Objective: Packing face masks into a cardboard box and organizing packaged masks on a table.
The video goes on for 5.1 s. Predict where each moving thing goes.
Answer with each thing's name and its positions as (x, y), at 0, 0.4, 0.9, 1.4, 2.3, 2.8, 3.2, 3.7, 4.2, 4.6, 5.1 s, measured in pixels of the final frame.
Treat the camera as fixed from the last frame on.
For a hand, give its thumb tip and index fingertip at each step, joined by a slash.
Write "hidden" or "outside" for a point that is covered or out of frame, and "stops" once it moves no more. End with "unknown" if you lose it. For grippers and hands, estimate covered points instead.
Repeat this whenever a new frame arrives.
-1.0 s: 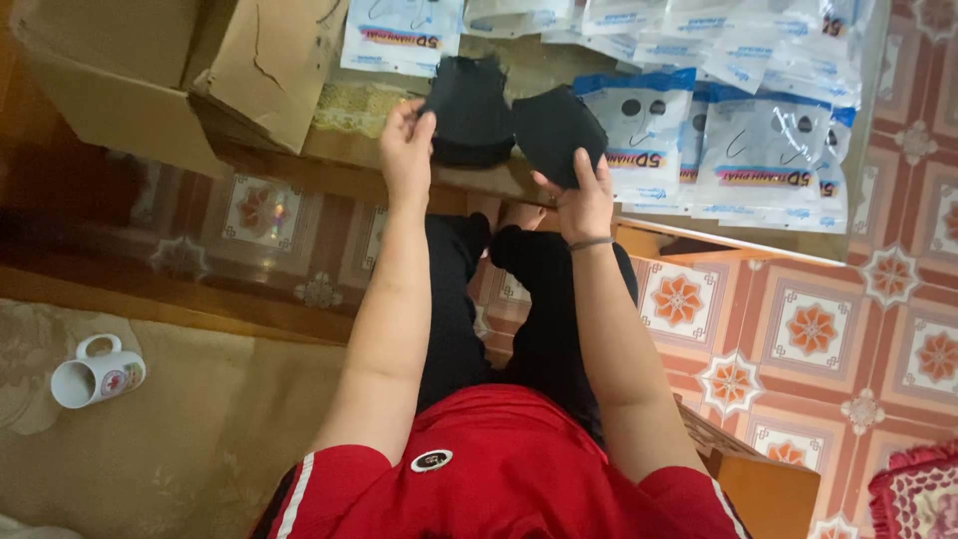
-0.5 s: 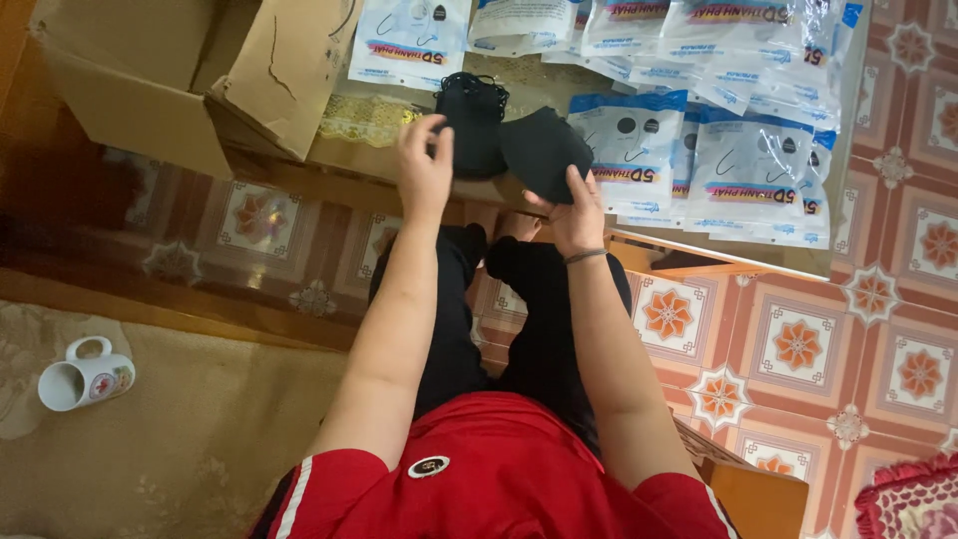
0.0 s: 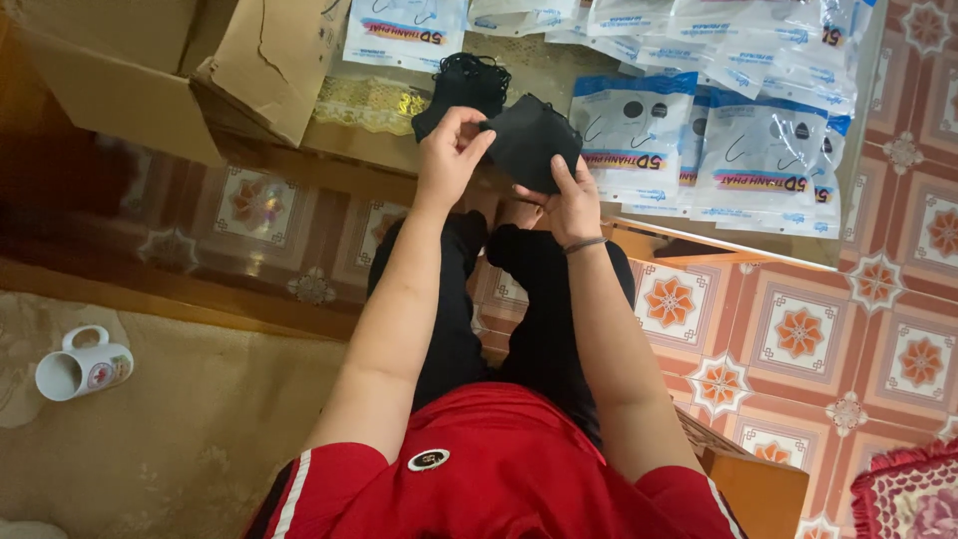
stack of black face masks: (464, 99) (464, 99) (464, 99) (464, 99) (464, 99) (464, 99) (464, 99) (464, 99) (450, 100) (436, 105) (418, 105)
small bunch of black face masks: (534, 144) (553, 147) (557, 140) (542, 144) (569, 136) (543, 143) (538, 143) (570, 151) hidden hidden hidden
left hand: (490, 134)/(482, 119) (446, 111)/(443, 103) (438, 125)/(433, 105) (502, 134)/(496, 103) (476, 123)/(478, 112) (501, 134)/(494, 112) (495, 139)/(493, 127) (462, 119)/(456, 111) (418, 98)/(425, 106) (474, 150)/(437, 135) (468, 143)/(455, 115)
right hand: (557, 156)/(556, 144) (587, 149)/(568, 138) (591, 150)/(581, 137) (571, 157)/(562, 141) (571, 156)/(561, 144) (570, 154)/(563, 138) (567, 155)/(557, 142) (597, 153)/(582, 148) (490, 117)/(493, 102) (489, 142)/(519, 99) (492, 144)/(508, 121)

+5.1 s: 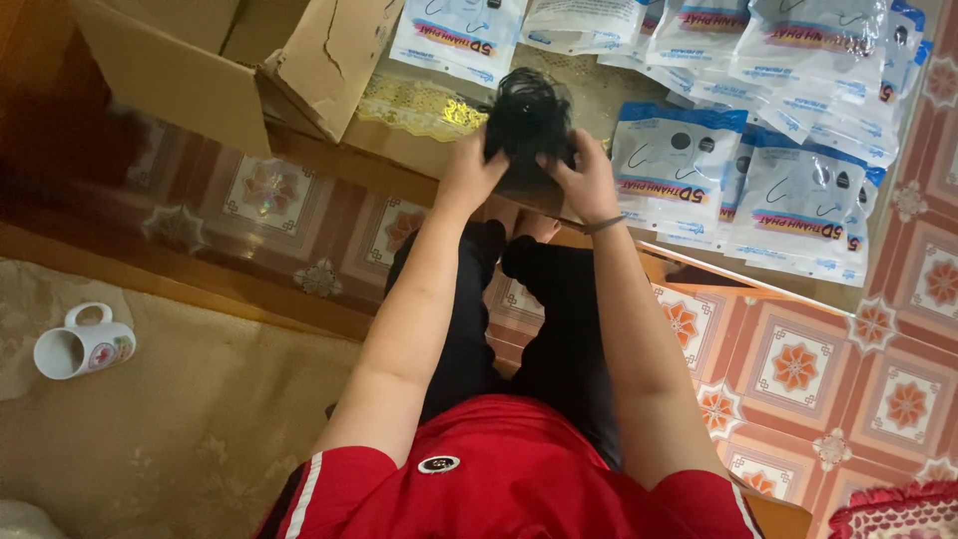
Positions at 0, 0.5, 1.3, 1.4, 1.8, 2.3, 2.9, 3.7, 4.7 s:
stack of black face masks: (528, 132) (508, 159) (418, 124) (420, 126) (424, 135) (455, 168) (507, 313) hidden hidden
white and blue plastic mask pouch: (458, 31) (458, 31) (458, 31) (458, 31) (458, 21) (482, 96) (550, 215) (546, 307) (767, 203)
left hand: (515, 156)/(506, 127) (540, 176)/(520, 110) (448, 137)/(446, 126) (449, 139)/(445, 133) (451, 145)/(449, 128) (479, 180)/(462, 135) (511, 251)/(493, 206) (533, 319)/(524, 292) (620, 318)/(629, 296)
right hand: (538, 159)/(556, 138) (518, 158)/(528, 146) (452, 78)/(458, 48) (459, 62)/(465, 62) (447, 85)/(452, 40) (510, 135)/(510, 139) (531, 265)/(539, 265) (511, 367)/(519, 362) (788, 226)/(820, 213)

